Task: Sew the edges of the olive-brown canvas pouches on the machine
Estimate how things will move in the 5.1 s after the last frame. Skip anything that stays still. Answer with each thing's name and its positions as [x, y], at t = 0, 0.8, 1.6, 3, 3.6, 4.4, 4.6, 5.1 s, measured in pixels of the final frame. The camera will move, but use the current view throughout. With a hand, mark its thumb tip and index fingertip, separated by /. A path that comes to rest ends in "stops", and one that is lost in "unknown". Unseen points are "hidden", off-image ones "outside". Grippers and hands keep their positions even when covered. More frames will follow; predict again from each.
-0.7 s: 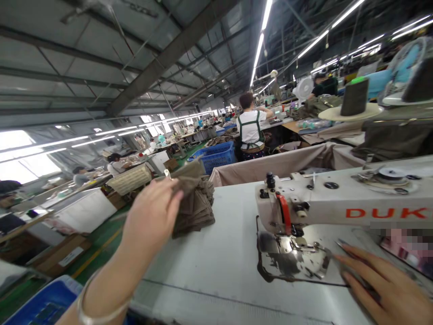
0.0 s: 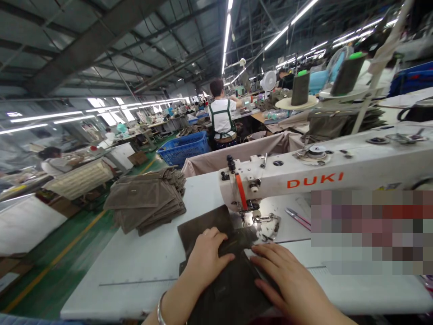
olive-brown canvas pouch: [220, 266] [248, 297] [246, 304] [222, 237] [218, 237] stops
left hand: [233, 257]/[230, 242] [234, 279]/[233, 264] [232, 286]/[229, 277] [236, 210]/[240, 210] [241, 229]/[248, 225] [241, 229]/[248, 224] [241, 230]/[248, 225] [246, 253]/[248, 234]
right hand: [262, 279]/[251, 261] [267, 286]/[271, 290] [261, 287]/[267, 297] [251, 235]/[242, 235] [252, 239]/[243, 236] [254, 239]/[244, 237] [252, 239]/[243, 236] [276, 242]/[262, 239]

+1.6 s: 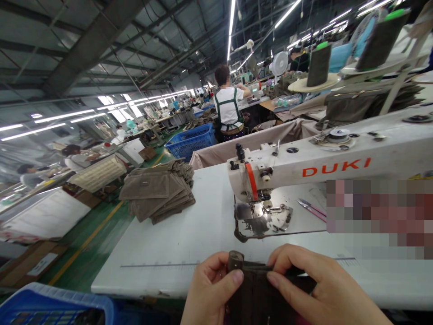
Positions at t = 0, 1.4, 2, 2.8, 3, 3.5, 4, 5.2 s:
olive-brown canvas pouch: [257, 291] [231, 226] [227, 226] [228, 225] [227, 227] [226, 226] [224, 225] [222, 224]
smartphone in red case: [380, 215] [380, 215] [380, 215] [380, 215] [380, 215] [380, 215] [380, 215] [391, 211]
left hand: [243, 273]/[240, 265] [245, 201]/[248, 200] [251, 219]/[258, 215] [250, 219]/[257, 214] [250, 220]/[257, 215] [256, 243]/[257, 224] [248, 238]/[258, 224] [248, 234]/[256, 224]
right hand: [273, 275]/[279, 285] [261, 226]/[252, 225] [262, 229]/[253, 226] [263, 229]/[253, 227] [262, 229]/[252, 226] [288, 232]/[272, 229] [270, 214]/[271, 215] outside

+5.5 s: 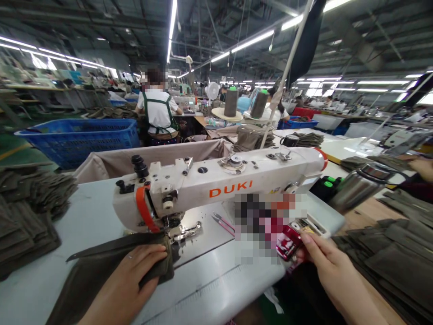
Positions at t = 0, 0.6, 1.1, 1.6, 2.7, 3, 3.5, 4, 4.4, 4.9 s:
olive-brown canvas pouch: [112, 274] [113, 268] [109, 279] [114, 273] [120, 273] [121, 267] [128, 255] stops
smartphone in red case: [271, 226] [315, 215] [302, 204] [302, 204] hidden hidden hidden hidden hidden hidden
left hand: [153, 274]/[165, 255] [154, 273]/[167, 254] [154, 268]/[165, 253] [155, 267]/[164, 252] [159, 275]/[175, 253] [159, 266]/[175, 250] [158, 264]/[167, 249] [160, 267]/[171, 260] [165, 264]/[172, 261] [163, 263]/[170, 261]
right hand: [303, 240]/[297, 246] [333, 228]/[331, 229] [278, 225]/[280, 219] [290, 220]/[289, 216] [177, 289]/[171, 297] [175, 288]/[164, 295] [184, 262]/[171, 270] [186, 267]/[172, 273] [188, 265]/[173, 273] [187, 262]/[171, 268]

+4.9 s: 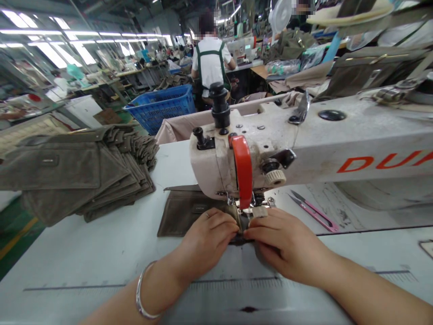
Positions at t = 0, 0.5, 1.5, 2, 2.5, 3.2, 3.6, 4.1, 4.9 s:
olive-brown canvas pouch: [200, 214] [196, 211] [197, 210] [197, 210] [197, 212] [198, 213] [199, 207] stops
pink thread snips: [315, 212] [306, 204] [255, 221] [254, 221] [282, 213] [293, 204] stops
left hand: [234, 232]/[241, 232] [217, 232]/[239, 225] [230, 222]/[238, 223] [231, 223]/[239, 224] [233, 230]/[235, 232] [233, 234]/[243, 225] [233, 225]/[243, 217] [230, 228]/[238, 224] [235, 225]/[239, 225]
right hand: [261, 241]/[243, 240] [310, 211]/[304, 199] [251, 222]/[244, 219] [252, 221]/[243, 219] [268, 210]/[263, 209] [252, 246]/[244, 246] [251, 240]/[241, 237] [250, 238]/[237, 229] [255, 238]/[239, 230]

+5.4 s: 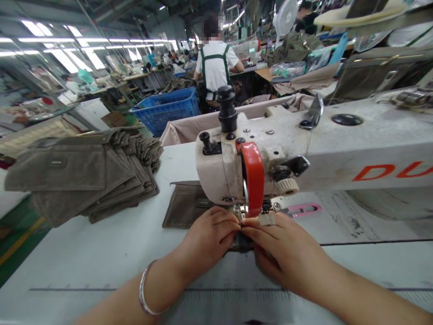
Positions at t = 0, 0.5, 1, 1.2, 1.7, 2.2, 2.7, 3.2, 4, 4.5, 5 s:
olive-brown canvas pouch: [202, 208] [199, 197] [193, 210] [189, 246] [198, 246] [206, 254] [211, 267] [206, 252] [213, 258] [219, 266] [216, 257]
left hand: [238, 230]/[245, 229] [232, 213]/[237, 212] [230, 212]/[236, 210] [228, 219]/[239, 213] [217, 221]/[235, 215] [226, 228]/[241, 223] [217, 232]/[220, 221] unknown
right hand: [260, 246]/[241, 233] [253, 232]/[241, 217] [253, 232]/[240, 219] [254, 233]/[242, 221] [250, 241]/[235, 224] [251, 242]/[240, 226] [254, 243]/[240, 225] [246, 250]/[232, 229] [249, 240]/[228, 229] [251, 314]/[254, 315] outside

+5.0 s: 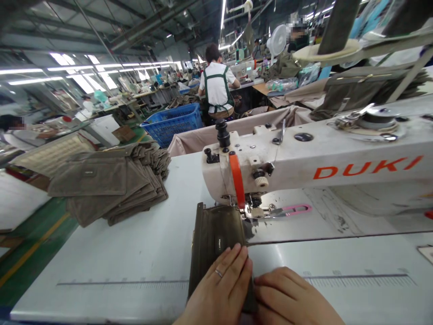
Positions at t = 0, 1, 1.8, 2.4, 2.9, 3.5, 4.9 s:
olive-brown canvas pouch: [219, 253] [221, 245] [219, 240] [217, 219] [218, 211] [218, 213] [214, 202]
pink thread snips: [292, 210] [292, 210] [292, 210] [292, 210] [292, 210] [292, 210] [250, 253]
left hand: [238, 286]/[252, 265] [241, 286]/[255, 286] [244, 283]/[256, 286] [240, 248]/[247, 250] [233, 230]/[241, 229] [236, 237]/[243, 236] [231, 228]/[238, 229]
right hand: [258, 309]/[260, 314] [264, 304]/[255, 307] [264, 298]/[250, 293] [254, 259]/[243, 259] [259, 242]/[246, 241] [260, 246]/[247, 245] [250, 247]/[253, 259]

